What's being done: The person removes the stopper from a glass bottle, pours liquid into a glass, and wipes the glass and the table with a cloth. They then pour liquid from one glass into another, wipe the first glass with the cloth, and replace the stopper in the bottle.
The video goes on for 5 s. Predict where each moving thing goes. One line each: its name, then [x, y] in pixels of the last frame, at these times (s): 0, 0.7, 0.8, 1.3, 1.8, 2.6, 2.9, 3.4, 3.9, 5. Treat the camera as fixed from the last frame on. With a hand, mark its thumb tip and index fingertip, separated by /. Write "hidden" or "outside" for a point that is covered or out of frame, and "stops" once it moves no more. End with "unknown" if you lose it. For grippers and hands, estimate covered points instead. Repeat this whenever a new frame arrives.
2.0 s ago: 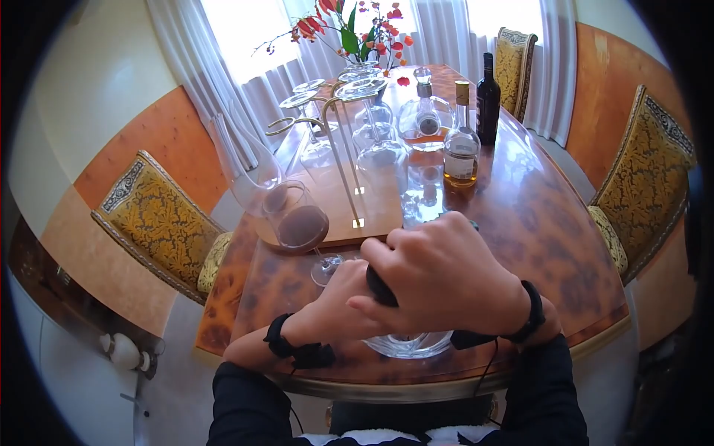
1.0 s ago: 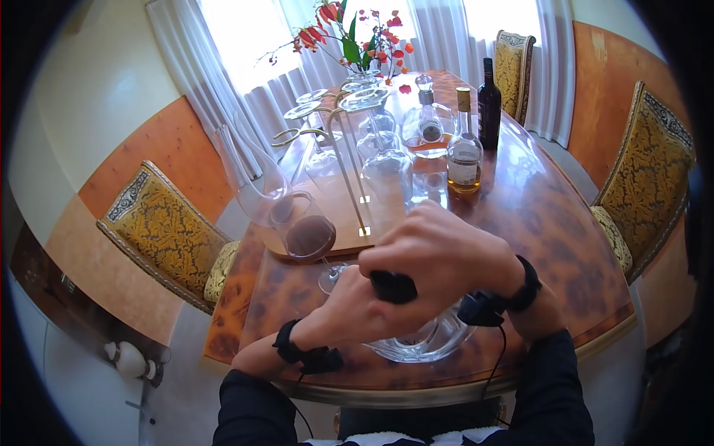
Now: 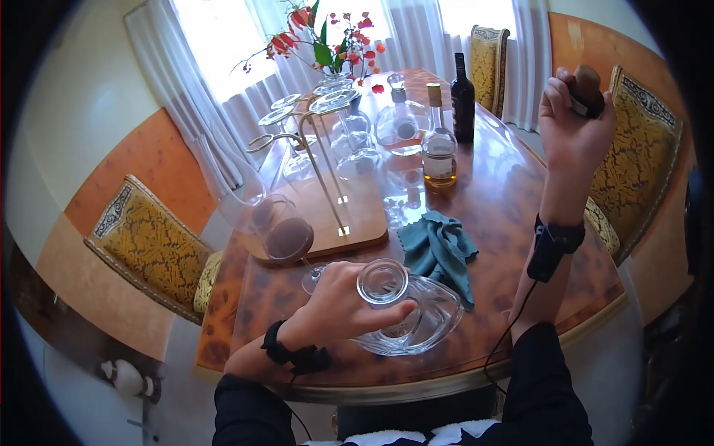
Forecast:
black-topped cork stopper: [587, 94] [513, 173] [512, 183] [509, 202] [509, 204] stops
wide clear glass decanter bottle: [411, 314] [389, 322] [387, 321] [393, 322] [381, 315] [360, 304] stops
stemmed wine glass: [287, 236] [287, 236] [287, 236] [287, 236] [287, 236] [284, 235] [250, 235] [250, 260] [259, 266] [272, 261]
left hand: [409, 310]/[402, 277] [405, 309]/[400, 285] [405, 309]/[400, 285] [407, 315]/[385, 269] [259, 270]/[210, 224] [293, 253]/[278, 221] [264, 253]/[237, 218] [275, 295]/[225, 230] [277, 300]/[230, 231] [287, 298]/[245, 225]
right hand: [607, 94]/[577, 73] [514, 165]/[511, 162] [509, 186]/[512, 178] [498, 213]/[504, 189] [458, 309]/[442, 218] [384, 335]/[371, 264] [406, 272]/[389, 241] [412, 251]/[404, 238] [410, 256]/[405, 243] [411, 260]/[408, 238]

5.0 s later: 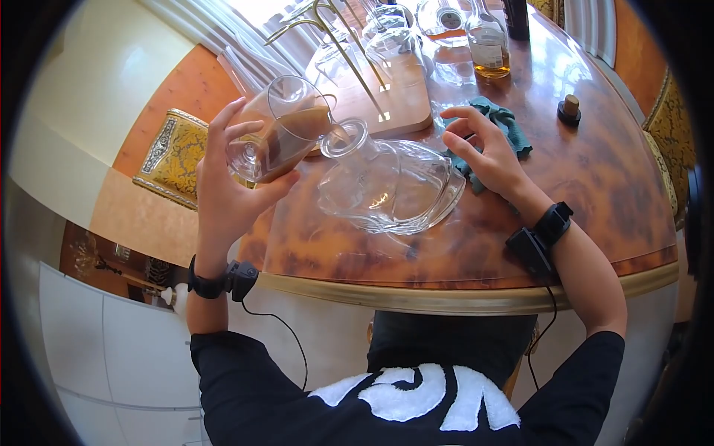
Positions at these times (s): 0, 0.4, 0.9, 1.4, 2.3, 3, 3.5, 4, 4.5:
stemmed wine glass: [276, 134] [272, 130] [271, 127] [266, 123] [264, 120] [265, 116] [265, 111] [261, 108] [267, 96]
left hand: [294, 174]/[244, 101] [288, 173]/[240, 98] [289, 167]/[238, 94] [284, 163]/[235, 89] [273, 156]/[225, 85] [268, 152]/[222, 80] [269, 146]/[224, 73] [256, 143]/[221, 72] [249, 134]/[241, 57]

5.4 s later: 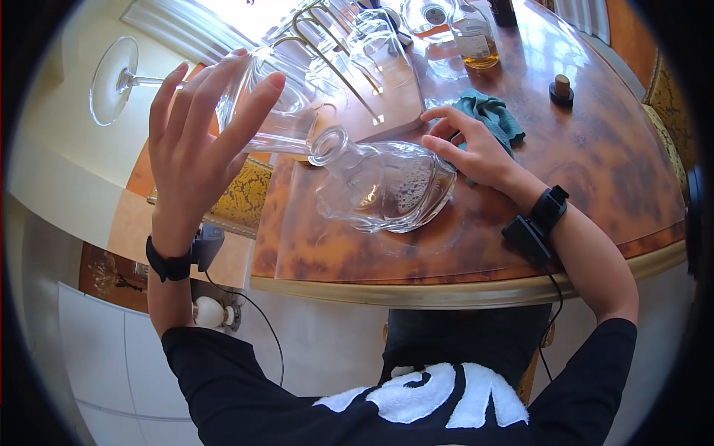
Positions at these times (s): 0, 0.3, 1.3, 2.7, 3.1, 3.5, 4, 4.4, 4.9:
stemmed wine glass: [254, 98] [249, 94] [196, 143] [192, 209] [202, 217] [223, 236] [226, 235] [235, 233] [234, 235]
teal cleaning cloth: [488, 122] [488, 122] [468, 138] [202, 252] [212, 255] [243, 255] [219, 205] [275, 204] [289, 203]
left hand: [239, 111]/[282, 74] [230, 110]/[273, 66] [222, 154]/[184, 126] [232, 239]/[221, 213] [229, 239]/[227, 213] [243, 254]/[244, 225] [238, 257]/[229, 218] [245, 250]/[236, 222] [243, 249]/[238, 221]
right hand: [425, 143]/[426, 121] [425, 144]/[427, 120] [476, 147]/[474, 126] [242, 248]/[190, 214] [256, 264]/[208, 214] [275, 259]/[247, 210] [252, 168]/[232, 149] [297, 166]/[277, 142] [294, 168]/[298, 153]

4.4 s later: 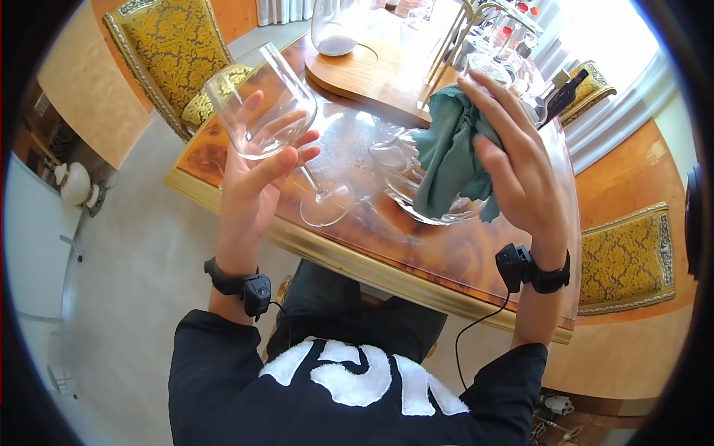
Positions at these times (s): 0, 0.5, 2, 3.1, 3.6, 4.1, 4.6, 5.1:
black-topped cork stopper: [549, 198] [549, 198] hidden [522, 112] [491, 112] [474, 117] [456, 123] [453, 127]
stemmed wine glass: [267, 110] [259, 111] [287, 53] [340, 66] [340, 65] [339, 67] [337, 83] [337, 85]
teal cleaning cloth: [455, 151] [434, 149] [533, 201] [491, 229] stops
left hand: [292, 148]/[261, 95] [280, 143]/[264, 96] [317, 90]/[278, 43] [356, 101]/[328, 49] stops
right hand: [486, 137]/[474, 94] [439, 117]/[454, 109] [558, 184]/[546, 181] [536, 129]/[542, 104] [492, 134]/[499, 85] [403, 87]/[437, 113] [399, 69]/[415, 106] [385, 78]/[416, 111]

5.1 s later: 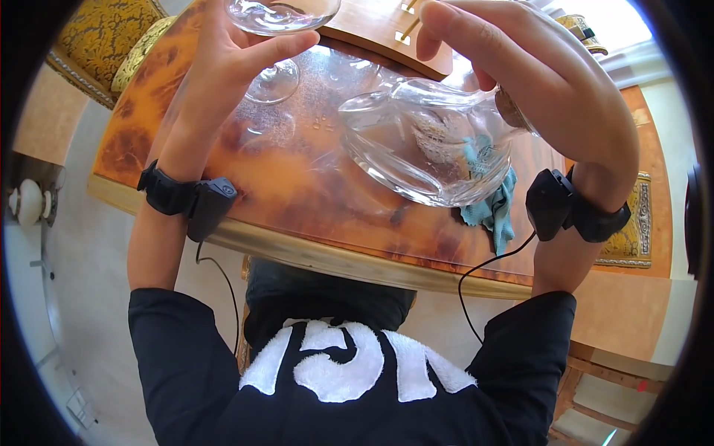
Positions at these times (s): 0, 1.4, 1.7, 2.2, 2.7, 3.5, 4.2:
black-topped cork stopper: [512, 109] [680, 204] [626, 185] [591, 163] [591, 157] [609, 167] [606, 146]
wide clear glass decanter bottle: [430, 140] [595, 180] [550, 179] [515, 174] [517, 164] [535, 162] [565, 155]
stemmed wine glass: [281, 13] outside outside [277, 2] [277, 1] outside outside
right hand: outside/[439, 62] [661, 175]/[663, 164] [601, 164]/[605, 159] [556, 166]/[566, 142] [558, 141]/[563, 144] [584, 150]/[585, 145] [594, 132]/[597, 137]

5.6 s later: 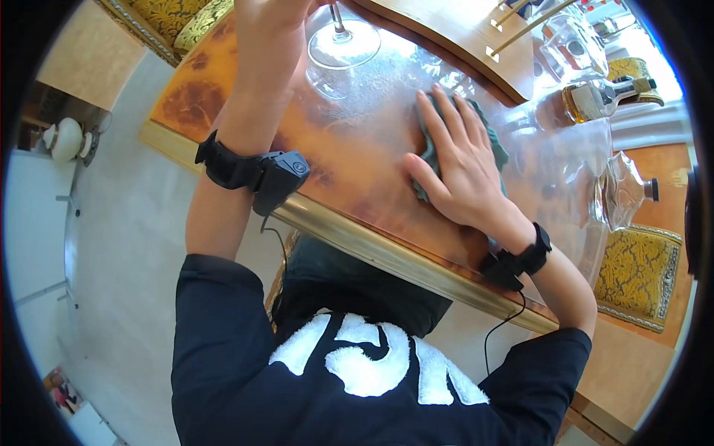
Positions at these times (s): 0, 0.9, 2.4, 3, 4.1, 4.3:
stemmed wine glass: [330, 13] outside [547, 135] [519, 170] [543, 182] [540, 180]
teal cleaning cloth: [460, 143] [433, 176] [570, 174] [511, 181] [507, 196] [511, 197]
left hand: outside outside [517, 168]/[563, 92] [488, 188]/[547, 143] [505, 187]/[556, 168] [504, 182]/[559, 168]
right hand: [409, 158]/[428, 96] [384, 230]/[363, 180] [578, 189]/[591, 172] [526, 217]/[538, 170] [521, 222]/[545, 173] [530, 248]/[516, 188]

